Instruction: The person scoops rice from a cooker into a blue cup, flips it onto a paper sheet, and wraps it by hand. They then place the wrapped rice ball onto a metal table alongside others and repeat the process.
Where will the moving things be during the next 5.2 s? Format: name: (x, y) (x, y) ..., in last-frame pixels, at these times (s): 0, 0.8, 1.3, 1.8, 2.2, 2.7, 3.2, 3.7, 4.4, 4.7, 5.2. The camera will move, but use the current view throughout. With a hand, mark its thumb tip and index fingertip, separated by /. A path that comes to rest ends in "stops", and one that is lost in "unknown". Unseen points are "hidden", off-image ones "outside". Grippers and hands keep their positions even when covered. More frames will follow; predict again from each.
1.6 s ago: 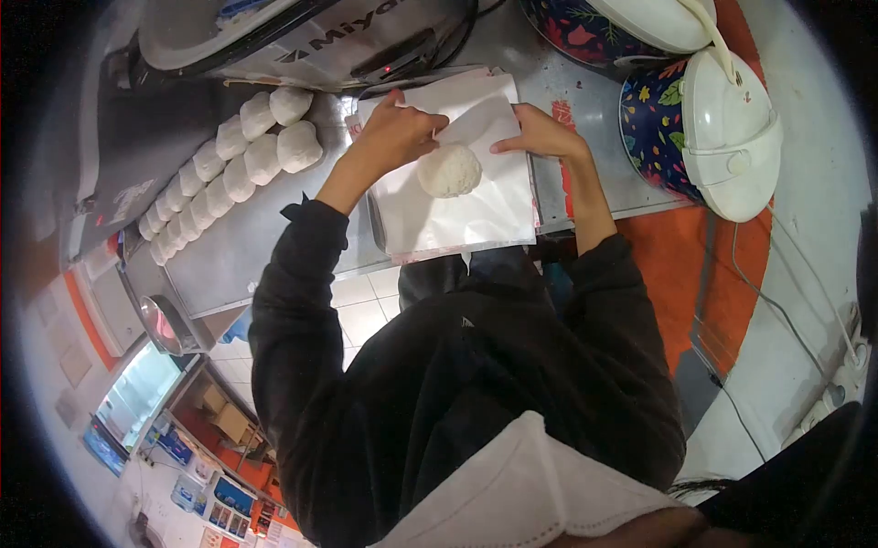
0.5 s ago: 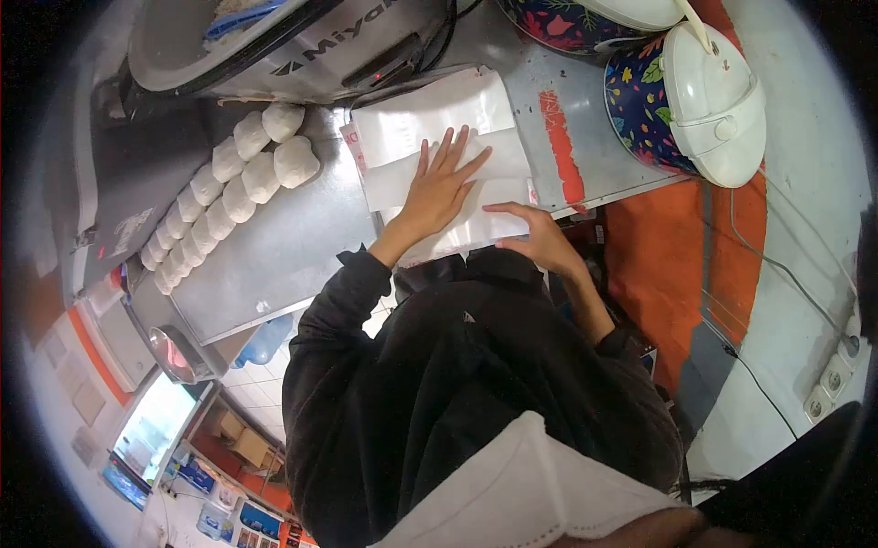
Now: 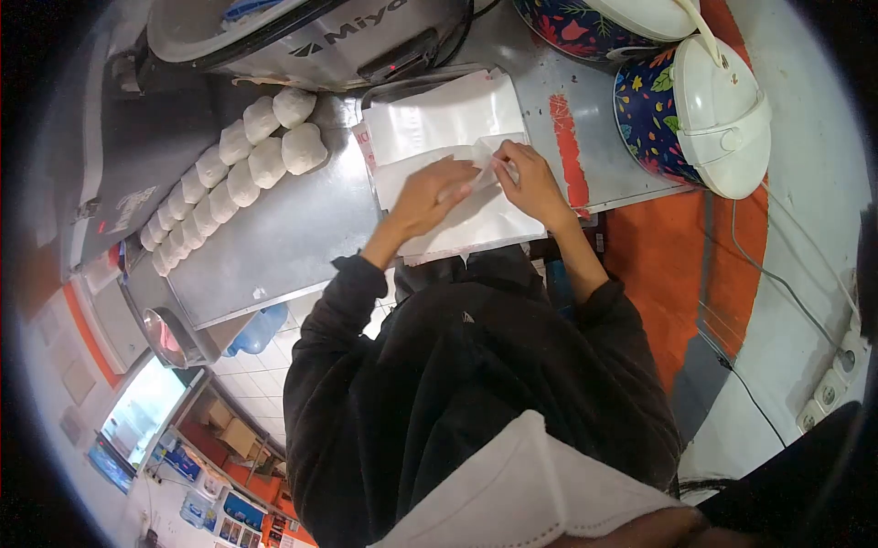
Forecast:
rice ball in white paper wrapper: (456, 181) (460, 163) (462, 165) (469, 173) (475, 168) (400, 166) (216, 267) (195, 258) (170, 287) stops
blue plastic rice scoop: (250, 7) (250, 7) (250, 7) (250, 7) (250, 7) (250, 7) (250, 7) (250, 7) (250, 7) (250, 7) outside
left hand: (468, 196)/(476, 166) (417, 171)/(414, 161) (415, 204)/(421, 181) (429, 168)/(428, 167) (443, 164)/(430, 162) (373, 224)/(342, 178) (189, 296)/(187, 291) (179, 270)/(163, 288) (144, 245)/(125, 264) (139, 107)/(132, 92) (149, 83)/(160, 54)
right hand: (499, 164)/(499, 156) (496, 149)/(489, 135) (506, 169)/(487, 158) (485, 175)/(471, 156) (479, 183)/(478, 169) (382, 160)/(362, 164) (208, 230)/(207, 204) (254, 195)/(255, 182) outside outside outside

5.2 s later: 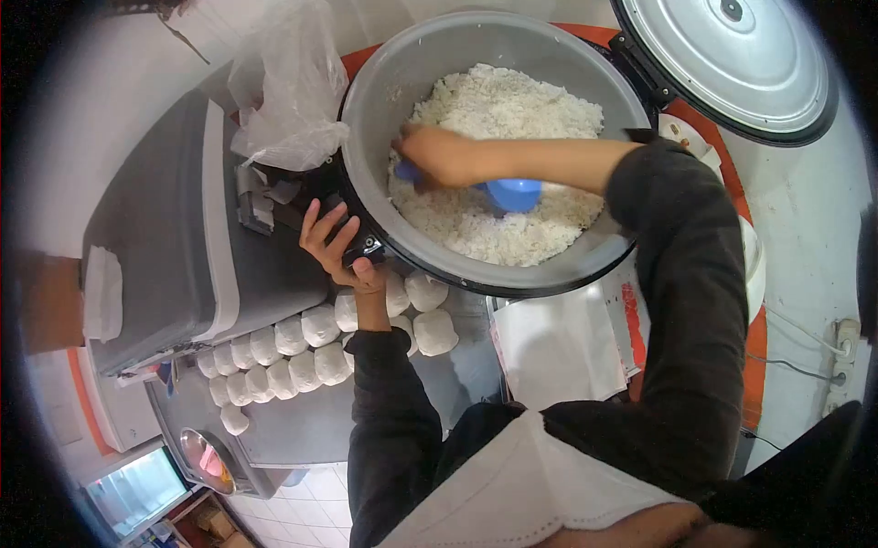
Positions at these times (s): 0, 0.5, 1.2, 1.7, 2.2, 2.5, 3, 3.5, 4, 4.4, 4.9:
blue plastic rice scoop: (508, 192) (550, 170) (493, 162) (460, 164) (427, 192) (442, 213) (438, 202) (442, 203) (631, 276) (560, 351) (566, 348)
left hand: (361, 256)/(354, 214) (362, 262)/(353, 216) (362, 260)/(353, 223) (358, 259)/(352, 228) (358, 265)/(349, 226) (357, 269)/(352, 226) (352, 259)/(357, 219) (353, 264)/(356, 218) (436, 317)/(386, 291) (548, 387)/(535, 336) (542, 372)/(528, 330)
right hand: (424, 175)/(405, 146) (565, 143)/(527, 123) (527, 164)/(491, 137) (484, 174)/(468, 162) (468, 192)/(435, 165) (487, 229)/(452, 179) (493, 222)/(454, 177) (483, 208)/(454, 183) (634, 344)/(612, 323) (593, 356)/(579, 342) (606, 340)/(590, 341)

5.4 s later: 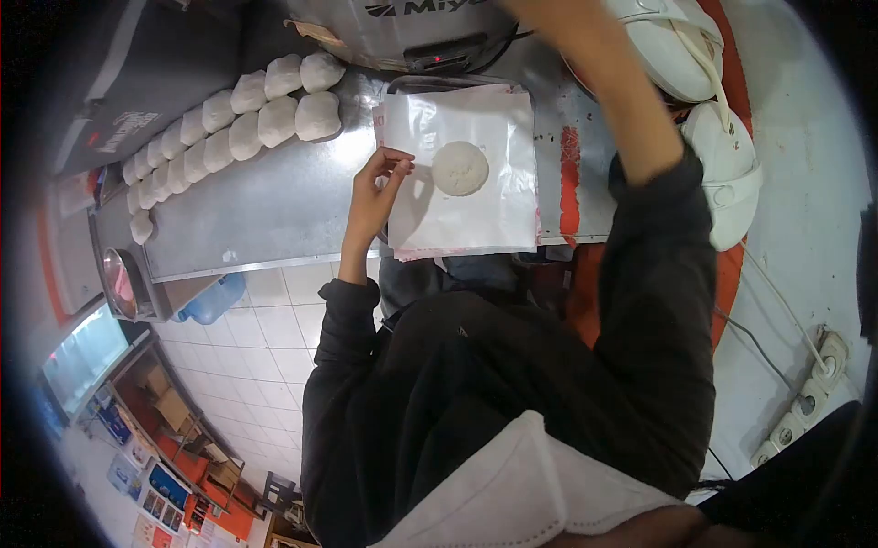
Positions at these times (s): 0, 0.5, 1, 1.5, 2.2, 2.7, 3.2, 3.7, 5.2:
rice ball in white paper wrapper: (460, 169) (460, 169) (461, 167) (462, 172) (457, 188) (459, 178) (462, 172) (463, 175) (465, 181)
left hand: (406, 160)/(407, 159) (454, 121)/(459, 106) (452, 144)/(463, 124) (482, 151)/(495, 139) (485, 191)/(499, 161) (427, 187)/(428, 166) (424, 177)/(429, 166) (417, 187)/(428, 171) (471, 174)/(448, 157)
right hand: outside (505, 136)/(499, 118) (512, 135)/(509, 109) (528, 162)/(539, 158) (507, 223)/(502, 203) (507, 163)/(516, 156) (494, 166)/(497, 153) (503, 174)/(493, 163) (484, 184)/(480, 166)

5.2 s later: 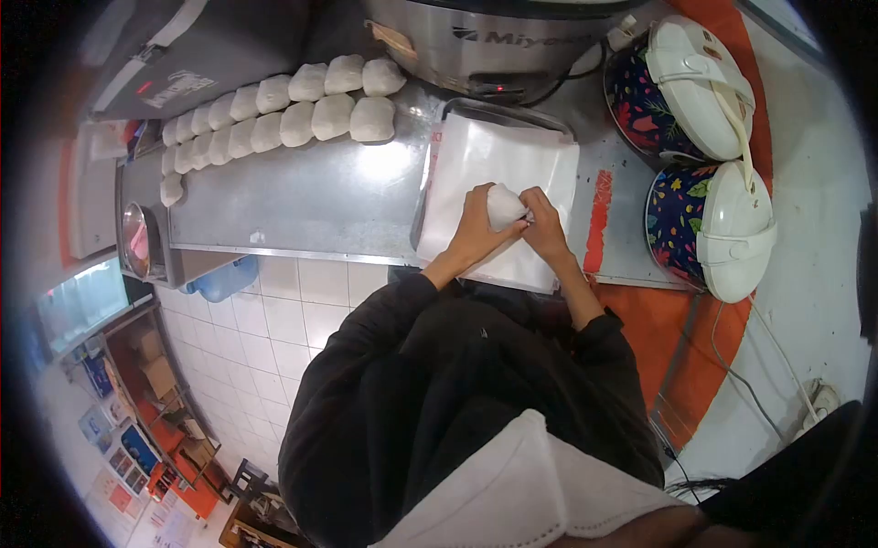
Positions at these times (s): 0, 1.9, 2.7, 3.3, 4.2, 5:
blue plastic rice scoop: hidden outside outside outside outside (502, 191)
rice ball in white paper wrapper: (505, 207) (186, 184) stops
mound of white rice: hidden hidden hidden hidden outside (481, 96)
left hand: (511, 201)/(493, 182) (257, 44)/(236, 39) outside outside outside (470, 227)/(479, 149)
right hand: (521, 212)/(520, 195) outside outside outside outside (539, 214)/(511, 187)

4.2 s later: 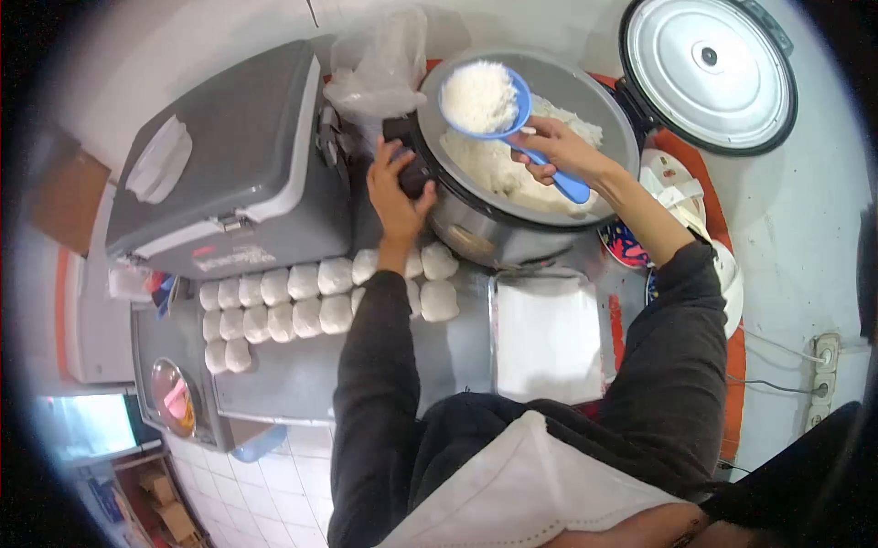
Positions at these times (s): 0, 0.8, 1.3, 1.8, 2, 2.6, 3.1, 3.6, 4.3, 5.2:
blue plastic rice scoop: (488, 104) (552, 337) (617, 258) hidden hidden hidden hidden hidden hidden hidden
mound of white rice: (480, 97) (539, 276) (553, 337) stops
left hand: (435, 174)/(403, 145) (532, 369)/(528, 310) (535, 347)/(528, 315) unknown
right hand: (515, 137)/(500, 136) (580, 345)/(560, 333) (631, 276)/(637, 256) unknown

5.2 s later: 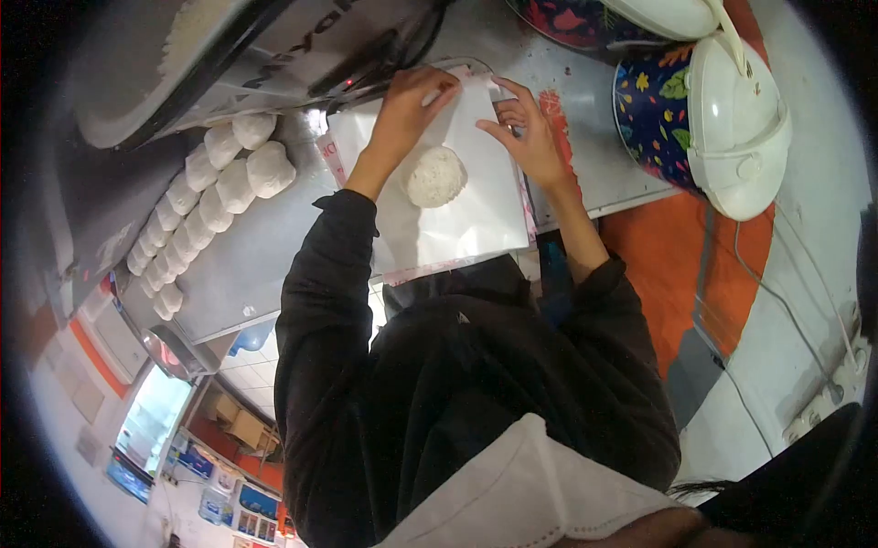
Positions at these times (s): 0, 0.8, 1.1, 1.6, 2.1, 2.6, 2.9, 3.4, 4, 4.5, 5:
white wrapping paper sheet: (442, 182) (425, 178) (416, 180) (420, 178) (420, 178) (426, 179) (427, 180) (427, 183) (429, 183) (430, 179) (405, 192)
left hand: (457, 91)/(455, 83) (477, 253)/(466, 236) (442, 251)/(440, 247) (446, 244)/(448, 241) (445, 244)/(449, 237) (463, 257)/(464, 236) (453, 242)/(453, 229) (445, 240)/(445, 233) (438, 244)/(441, 236) (443, 244)/(444, 237) (435, 251)/(433, 243)
right hand: (486, 115)/(494, 89) (476, 230)/(480, 215) (456, 249)/(462, 237) (459, 249)/(458, 240) (460, 246)/(460, 239) (469, 236)/(466, 231) (475, 233)/(473, 228) (456, 239)/(457, 227) (453, 234)/(451, 227) (456, 234)/(457, 227) (428, 244)/(432, 231)

